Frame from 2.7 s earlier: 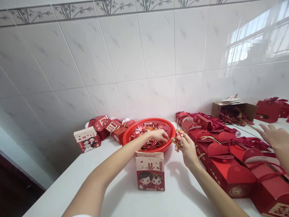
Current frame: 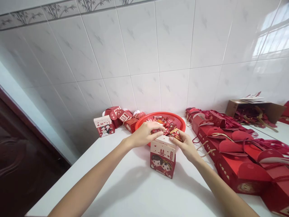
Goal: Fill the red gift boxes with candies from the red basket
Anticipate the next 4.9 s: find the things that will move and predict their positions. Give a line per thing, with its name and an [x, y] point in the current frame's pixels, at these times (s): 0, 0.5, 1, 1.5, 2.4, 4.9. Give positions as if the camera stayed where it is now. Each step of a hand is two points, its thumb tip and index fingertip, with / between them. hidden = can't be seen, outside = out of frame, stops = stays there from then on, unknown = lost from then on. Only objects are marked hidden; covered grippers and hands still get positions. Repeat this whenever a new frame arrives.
gift box with cartoon couple in red: [163, 157] [163, 158] [163, 156] [163, 160] [160, 159] [228, 119]
left hand: [165, 133]/[167, 134] [164, 142]/[169, 136] [159, 144]/[160, 142] [160, 148]/[162, 139] [155, 147]/[159, 148] [99, 117]/[99, 120]
right hand: [169, 137]/[172, 138] [170, 136]/[170, 134] [178, 126]/[175, 128] [160, 132]/[158, 135] [166, 149]/[161, 143] [188, 144]/[186, 140]

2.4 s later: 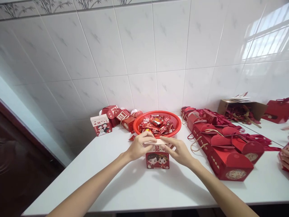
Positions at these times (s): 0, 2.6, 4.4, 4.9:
gift box with cartoon couple in red: [157, 154] [219, 117] stops
gift box with cartoon bride in white and groom: [101, 125] [102, 125] [148, 145] [148, 145]
long red packet with gold lettering: hidden hidden [166, 122] [180, 130]
left hand: [154, 143]/[157, 143] [97, 115]/[97, 118] [161, 124]/[160, 126] [162, 129]/[163, 127]
right hand: [163, 144]/[159, 139] [184, 138]/[182, 135] [171, 129]/[169, 130] [182, 126]/[184, 130]

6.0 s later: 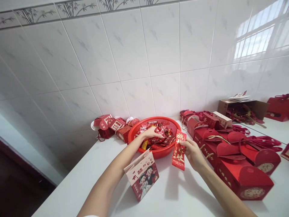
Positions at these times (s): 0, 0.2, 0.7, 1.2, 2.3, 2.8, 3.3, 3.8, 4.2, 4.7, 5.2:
gift box with cartoon bride in white and groom: [142, 175] [142, 175] [142, 175] [137, 186] [134, 182] [135, 182] [138, 176] [139, 173] [140, 172] [140, 169] [139, 173]
long red packet with gold lettering: [179, 150] [180, 150] [178, 160] [163, 174] [162, 177] [163, 177] [160, 174] [162, 176] [162, 175] [162, 158] [143, 149]
dark red patterned snack packet with white end: [159, 132] [160, 132] [156, 133] [134, 159] [136, 151] [137, 156] [143, 149] [145, 151] [146, 149] hidden hidden
left hand: [164, 137]/[160, 133] [164, 136]/[160, 132] [156, 136]/[162, 130] [140, 162]/[145, 155] [139, 149]/[141, 144] [132, 158]/[140, 157] [136, 152]/[142, 152] [145, 139]/[147, 146] [143, 145]/[143, 140] [134, 154]/[140, 151] [134, 157]/[140, 149]
right hand: [178, 141]/[178, 142] [179, 141]/[179, 142] [172, 148]/[170, 148] [150, 174]/[140, 171] [154, 176]/[153, 179] [152, 174]/[147, 174] [155, 173]/[152, 175] [155, 174]/[155, 176] [156, 174]/[153, 175] [158, 149]/[156, 148] [136, 148]/[140, 150]

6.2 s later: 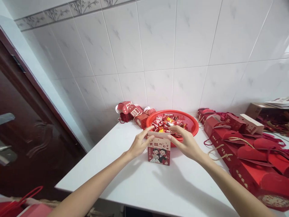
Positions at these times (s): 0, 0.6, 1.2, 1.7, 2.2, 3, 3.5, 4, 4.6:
gift box with cartoon bride in white and groom: [159, 150] [163, 154] [178, 142] outside outside [285, 136] stops
red gift box with rope handles: [125, 109] [125, 109] [125, 109] [125, 109] [125, 109] [124, 110] [126, 108] [135, 121] [162, 159]
left hand: [154, 136]/[155, 129] [156, 145]/[158, 146] [156, 145]/[159, 145] [156, 147]/[159, 150] [153, 144]/[157, 147] [127, 110]/[127, 109] [129, 108]/[127, 108] unknown
right hand: [168, 135]/[167, 131] [169, 140]/[167, 140] [186, 130]/[187, 133] outside unknown

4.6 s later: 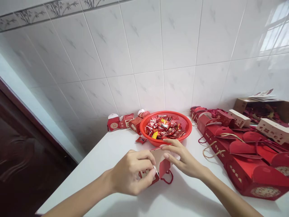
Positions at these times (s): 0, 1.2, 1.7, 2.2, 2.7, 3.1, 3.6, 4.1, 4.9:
red gift box with rope handles: [156, 166] [163, 175] stops
small red candy packet: [141, 140] [141, 141] [139, 136] [184, 136] [197, 132] [197, 132] [202, 130] [206, 129] [198, 132]
dark red candy packet with white label: hidden hidden hidden hidden hidden [166, 123] [187, 128] [193, 127] [184, 133]
red candy packet with yellow print: hidden hidden hidden hidden hidden hidden hidden [173, 128] [166, 181]
left hand: [153, 168]/[154, 177] [142, 144]/[145, 142] [139, 141]/[139, 141] [178, 142]/[173, 139] [159, 131]/[163, 129] [163, 121]/[163, 124] [177, 121]/[178, 125] [172, 130]/[175, 130] [161, 158]/[165, 161]
right hand: [164, 155]/[159, 151] [170, 158]/[162, 147] [179, 138]/[177, 142] [179, 138]/[178, 138] [190, 131]/[190, 133] [191, 130]/[188, 132] [195, 130]/[194, 128] [200, 128]/[198, 128] [192, 132]/[190, 131]

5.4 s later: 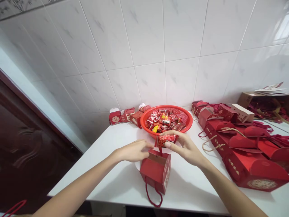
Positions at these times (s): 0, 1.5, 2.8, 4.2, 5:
red gift box with rope handles: [156, 171] [162, 159] [164, 165] [167, 162] [257, 113]
left hand: [149, 154]/[154, 157] [149, 143]/[150, 145] [154, 153]/[157, 153] [169, 159]/[166, 143] [160, 151]/[161, 152]
right hand: [165, 143]/[161, 139] [164, 161]/[163, 152] [165, 156]/[162, 142] [164, 166]/[165, 150] [246, 105]/[261, 101]

